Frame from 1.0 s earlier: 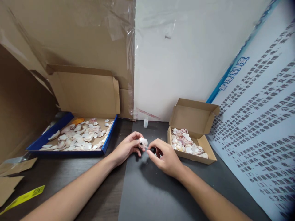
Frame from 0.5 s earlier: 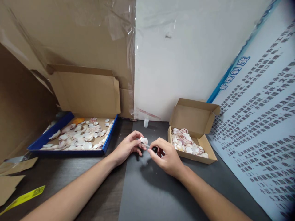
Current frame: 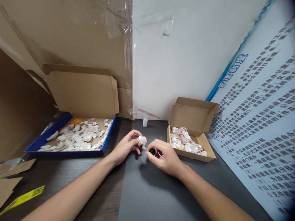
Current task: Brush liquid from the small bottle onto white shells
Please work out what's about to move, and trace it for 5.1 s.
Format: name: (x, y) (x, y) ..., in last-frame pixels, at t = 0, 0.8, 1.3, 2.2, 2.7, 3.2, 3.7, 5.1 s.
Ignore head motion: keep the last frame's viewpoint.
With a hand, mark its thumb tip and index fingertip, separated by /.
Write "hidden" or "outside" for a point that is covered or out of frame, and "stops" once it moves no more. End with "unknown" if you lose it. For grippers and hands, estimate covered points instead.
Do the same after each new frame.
black-capped applicator brush: (149, 150) (151, 145) stops
right hand: (148, 153)/(147, 153) (151, 149)/(151, 149) (152, 148)/(152, 149) (151, 147)/(154, 143) (152, 146)/(154, 143) (152, 145)/(154, 143) (153, 145)/(155, 143) (151, 145)/(151, 145)

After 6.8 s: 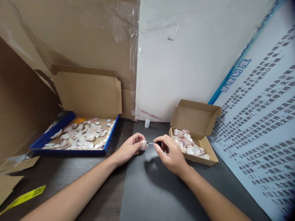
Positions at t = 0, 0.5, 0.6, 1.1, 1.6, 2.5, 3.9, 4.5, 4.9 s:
right hand: (156, 145)/(153, 143) (156, 145)/(154, 145) (156, 145)/(154, 144) (156, 146)/(153, 143) (156, 146)/(154, 145) (155, 147)/(153, 145) (155, 149)/(153, 146) (155, 149)/(153, 147) (153, 151)/(152, 148)

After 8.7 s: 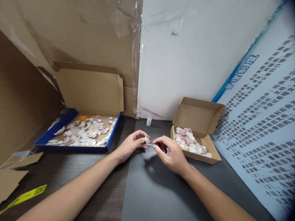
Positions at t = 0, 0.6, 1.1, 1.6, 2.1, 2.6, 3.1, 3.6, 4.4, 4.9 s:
black-capped applicator brush: (154, 145) (156, 140) (153, 146) (155, 140) (154, 146) (154, 142) (155, 143) (154, 145) (155, 140) (154, 146)

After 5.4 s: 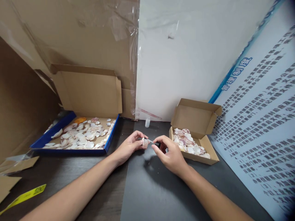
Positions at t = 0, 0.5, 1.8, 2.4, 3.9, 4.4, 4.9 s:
black-capped applicator brush: (153, 143) (153, 146) (156, 135) (156, 139) (154, 138) (154, 135) (154, 136)
right hand: (154, 147)/(153, 145) (152, 149)/(152, 148) (157, 134)/(157, 136) (156, 137)/(157, 140) (152, 139)/(153, 141) (153, 136)/(154, 138) (152, 137)/(153, 138)

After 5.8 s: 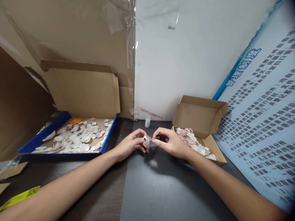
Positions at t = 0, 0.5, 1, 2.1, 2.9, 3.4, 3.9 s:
right hand: (153, 141)/(153, 141) (154, 139)/(155, 140) (154, 137)/(155, 138) (154, 137)/(153, 140) (153, 137)/(151, 136) (153, 141)/(152, 142) (153, 142)/(152, 144)

